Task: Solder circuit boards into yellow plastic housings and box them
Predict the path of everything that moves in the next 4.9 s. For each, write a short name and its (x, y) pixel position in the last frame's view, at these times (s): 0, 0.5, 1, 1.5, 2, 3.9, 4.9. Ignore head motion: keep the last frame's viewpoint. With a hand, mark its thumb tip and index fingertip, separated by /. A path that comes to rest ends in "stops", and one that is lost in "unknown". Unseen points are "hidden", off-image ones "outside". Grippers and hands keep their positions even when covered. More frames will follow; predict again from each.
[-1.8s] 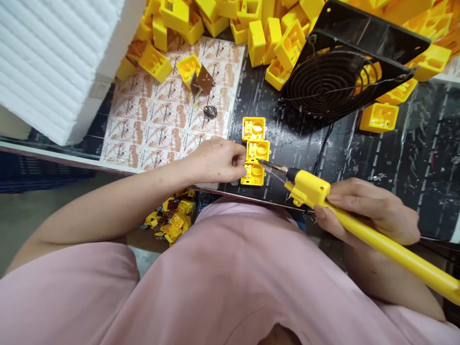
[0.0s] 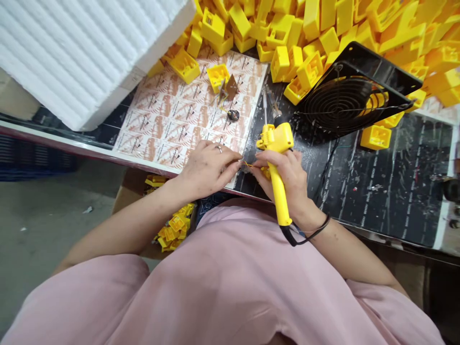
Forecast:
yellow soldering gun: (277, 146) (284, 144) (301, 159) (333, 168) (329, 204) (307, 133) (321, 144)
yellow plastic housing: (218, 77) (218, 77) (218, 77) (218, 77) (218, 77) (254, 78) (285, 105)
small circuit board with wires: (244, 168) (248, 171) (248, 182) (246, 184) (248, 193) stops
small circuit board with wires: (231, 88) (231, 88) (231, 88) (231, 88) (231, 88) (243, 54) (268, 103)
left hand: (237, 163)/(238, 162) (242, 162)/(247, 160) (248, 164)/(252, 168) (253, 167)/(251, 171) (254, 170)/(249, 174) (255, 57)/(243, 64) (239, 141)/(234, 140)
right hand: (254, 163)/(253, 157) (255, 165)/(263, 155) (270, 185)/(277, 171) (305, 196)/(308, 176) (322, 213)/(339, 200) (281, 161)/(282, 150) (293, 165)/(295, 160)

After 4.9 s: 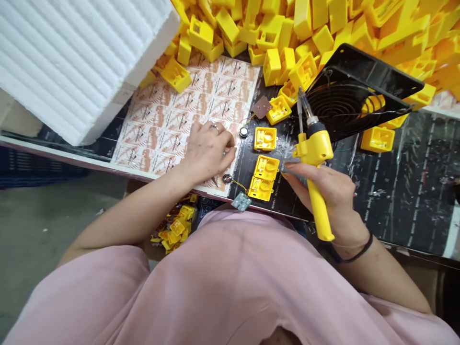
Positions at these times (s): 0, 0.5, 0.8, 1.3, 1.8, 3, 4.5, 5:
yellow soldering gun: (314, 153) (373, 198) (319, 203) (308, 203) (310, 202) hidden (307, 192) (337, 186)
left hand: (234, 148)/(229, 146) (250, 165)/(248, 168) (253, 166)/(249, 170) (253, 167)/(249, 170) (253, 166)/(250, 170) (251, 165)/(250, 167) (259, 155)/(251, 161) (259, 154)/(250, 162)
right hand: (287, 174)/(287, 170) (410, 223)/(393, 180) (312, 218)/(323, 214) (304, 215)/(314, 219) (308, 215)/(315, 219) unknown

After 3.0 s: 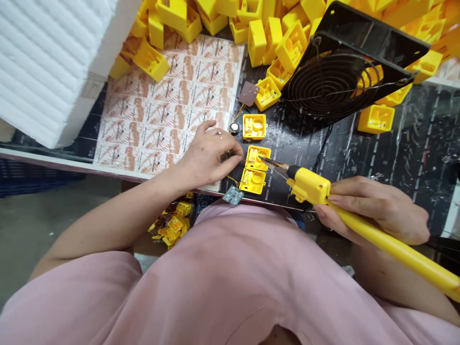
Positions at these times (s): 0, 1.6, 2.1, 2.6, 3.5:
yellow soldering gun: hidden (299, 181) (330, 173) (330, 160) hidden
small circuit board with wires: (249, 94) (249, 94) (249, 94) (249, 93) (195, 140)
left hand: (240, 156)/(241, 158) (249, 145)/(242, 152) (249, 144)/(240, 153) (249, 92)/(245, 78) (247, 141)/(247, 143)

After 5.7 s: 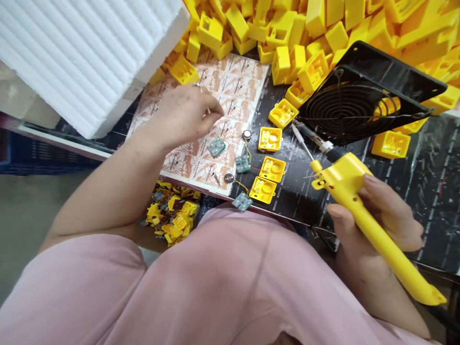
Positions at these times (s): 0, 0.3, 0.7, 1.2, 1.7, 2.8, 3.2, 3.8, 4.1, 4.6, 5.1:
yellow soldering gun: hidden (304, 117) (296, 122) (375, 179) (314, 180) (333, 170) (337, 171) (333, 173) (331, 173) (307, 169) (318, 169)
yellow plastic housing: (270, 139) (270, 140) (270, 149) stops
small circuit board with wires: (216, 147) (221, 145) (226, 143) hidden hidden hidden hidden hidden hidden hidden hidden
left hand: (215, 115)/(217, 118) (225, 140)/(224, 133) (236, 137)/(239, 138) (255, 146)/(256, 150) (256, 150)/(253, 153) (257, 150)/(250, 151) (259, 154)/(254, 146) (253, 139)/(256, 142) stops

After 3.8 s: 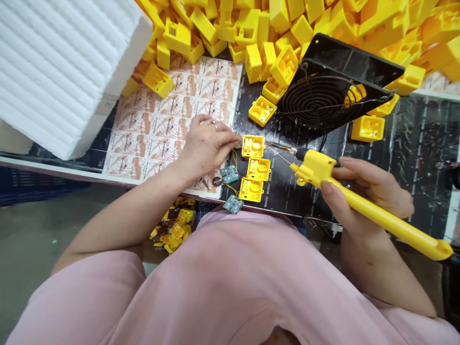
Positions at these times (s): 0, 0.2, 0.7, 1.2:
yellow soldering gun: (313, 163) (312, 164) (289, 163) (299, 161)

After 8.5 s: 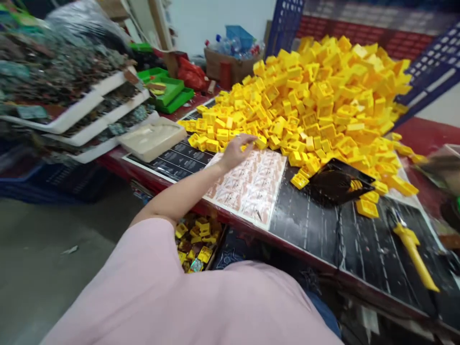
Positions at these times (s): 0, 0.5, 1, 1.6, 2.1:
pile of yellow plastic housings: (313, 107) (313, 107) (252, 107) (267, 112) (278, 114)
left hand: (251, 146)/(256, 142) (187, 124)/(180, 120) (189, 123)/(183, 120) (206, 130)/(201, 127) (225, 134)/(219, 131)

